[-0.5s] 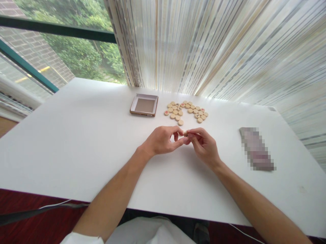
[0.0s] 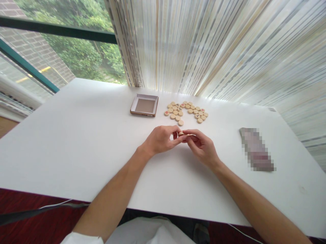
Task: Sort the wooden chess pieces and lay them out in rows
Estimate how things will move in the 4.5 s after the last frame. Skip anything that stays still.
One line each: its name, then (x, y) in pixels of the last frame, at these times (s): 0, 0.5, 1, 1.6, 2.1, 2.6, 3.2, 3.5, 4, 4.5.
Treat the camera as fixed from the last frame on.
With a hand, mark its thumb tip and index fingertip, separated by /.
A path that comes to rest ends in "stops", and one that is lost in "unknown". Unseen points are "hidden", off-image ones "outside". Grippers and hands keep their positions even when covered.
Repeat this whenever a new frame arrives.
round wooden chess piece with black character: (181, 134) (160, 133) (161, 146) (162, 145) (164, 146) (164, 145) (163, 145) (163, 145) (163, 145) hidden
round wooden chess piece with red character: (181, 123) (181, 123) (181, 123) (181, 123) (181, 123) (181, 123) (180, 123) (185, 124) (194, 127) (186, 131)
left hand: (185, 138)/(181, 138) (165, 130)/(162, 135) (165, 147)/(159, 150) (164, 149)/(160, 151) (166, 148)/(156, 152) (167, 147)/(156, 151) (167, 141)/(154, 146) (170, 133)/(160, 137) (173, 130)/(164, 133) (182, 135)/(184, 129)
right hand: (187, 139)/(184, 133) (193, 134)/(190, 130) (193, 133)/(190, 130) (190, 136)/(187, 134) (190, 136)/(187, 134) (200, 129)/(196, 127) (189, 132)/(180, 123) (191, 130)/(184, 125) (193, 129)/(190, 126) (193, 132)/(190, 129)

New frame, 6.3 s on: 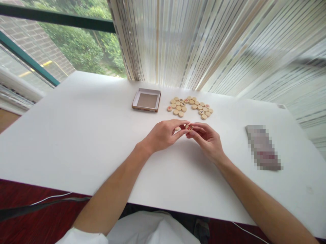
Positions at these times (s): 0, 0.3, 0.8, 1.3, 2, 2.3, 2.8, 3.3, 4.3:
round wooden chess piece with red character: (188, 127) (188, 128) (189, 130) (189, 134) (188, 133) (189, 130) (192, 127) (193, 127) (196, 127)
left hand: (188, 132)/(190, 123) (187, 133)/(189, 125) (187, 135)/(190, 128) (187, 141)/(190, 134) (188, 139)/(187, 133) (190, 137)/(188, 128) (195, 132)/(189, 129) (219, 121)/(206, 123) (196, 130)/(188, 135)
right hand: (192, 133)/(192, 125) (191, 134)/(192, 127) (192, 133)/(192, 127) (187, 137)/(192, 134) (195, 131)/(193, 129) (192, 135)/(192, 128) (194, 135)/(192, 128) (207, 126)/(211, 120) (197, 133)/(197, 127)

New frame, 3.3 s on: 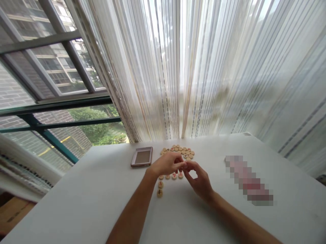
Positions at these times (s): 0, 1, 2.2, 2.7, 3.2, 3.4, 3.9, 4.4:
round wooden chess piece with red character: (174, 174) (176, 173) (178, 171) (178, 174) (179, 175) (179, 175) (179, 171) (179, 168)
left hand: (188, 165)/(183, 168) (176, 176)/(174, 182) (178, 174)/(178, 172) (179, 178)/(178, 173) (180, 176)/(176, 179) (179, 174)/(176, 181) (177, 172)/(176, 176) (179, 171)/(177, 174)
right hand: (186, 170)/(186, 164) (179, 178)/(177, 173) (181, 175)/(179, 170) (180, 179)/(178, 174) (180, 179)/(178, 175) (179, 178)/(178, 175) (179, 176)/(179, 171) (181, 173)/(180, 168)

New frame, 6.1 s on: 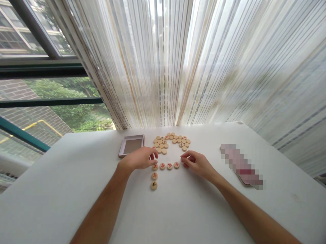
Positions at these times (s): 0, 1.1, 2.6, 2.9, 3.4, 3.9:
left hand: (157, 162)/(156, 160) (157, 149)/(158, 147) (156, 154)/(157, 149) (160, 152)/(161, 146) (165, 154)/(168, 150) (167, 155)/(168, 153)
right hand: (182, 158)/(182, 158) (191, 149)/(188, 148) (180, 171)/(176, 161) (183, 169)/(181, 164) (181, 167)/(181, 162) (183, 159)/(182, 161)

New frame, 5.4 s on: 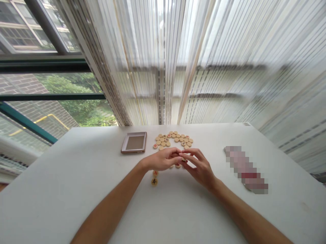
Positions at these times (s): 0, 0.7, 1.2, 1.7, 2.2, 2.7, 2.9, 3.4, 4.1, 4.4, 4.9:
round wooden chess piece with black character: (184, 159) (185, 156) (170, 162) (169, 173) (168, 175) (168, 173) (168, 173) (168, 173) (168, 174) (169, 175) (170, 177)
left hand: (185, 160)/(186, 159) (186, 154)/(186, 155) (173, 164)/(171, 166) (165, 175)/(166, 169) (165, 181)/(166, 172) (165, 179)/(167, 171) (165, 179)/(167, 171) (188, 156)/(188, 155) (166, 181)/(169, 171) (166, 181)/(168, 173) (167, 185)/(170, 178)
right hand: (183, 162)/(180, 153) (184, 160)/(183, 150) (173, 168)/(166, 158) (171, 178)/(166, 164) (172, 180)/(167, 169) (170, 178)/(167, 171) (171, 177)/(167, 170) (189, 160)/(189, 152) (171, 179)/(169, 173) (171, 178)/(169, 174) (170, 179)/(171, 179)

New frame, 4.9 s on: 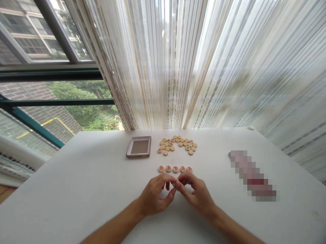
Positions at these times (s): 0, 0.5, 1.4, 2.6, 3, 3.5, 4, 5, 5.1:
round wooden chess piece with black character: (176, 182) (174, 181) (174, 183) (174, 184) (174, 182) (171, 188) (173, 184) (176, 181) (176, 181)
left hand: (173, 190)/(176, 183) (173, 187)/(173, 178) (171, 183)/(171, 181) (174, 191)/(175, 183) (173, 189)/(173, 180) (175, 190)/(170, 187) (172, 186)/(171, 184) (157, 169)/(149, 174) (157, 174)/(150, 178)
right hand: (177, 184)/(178, 184) (178, 187)/(175, 180) (176, 190)/(175, 184) (176, 184)/(177, 183) (179, 186)/(175, 180) (175, 194)/(172, 188) (175, 190)/(174, 187) (178, 181)/(177, 182) (177, 181)/(176, 182)

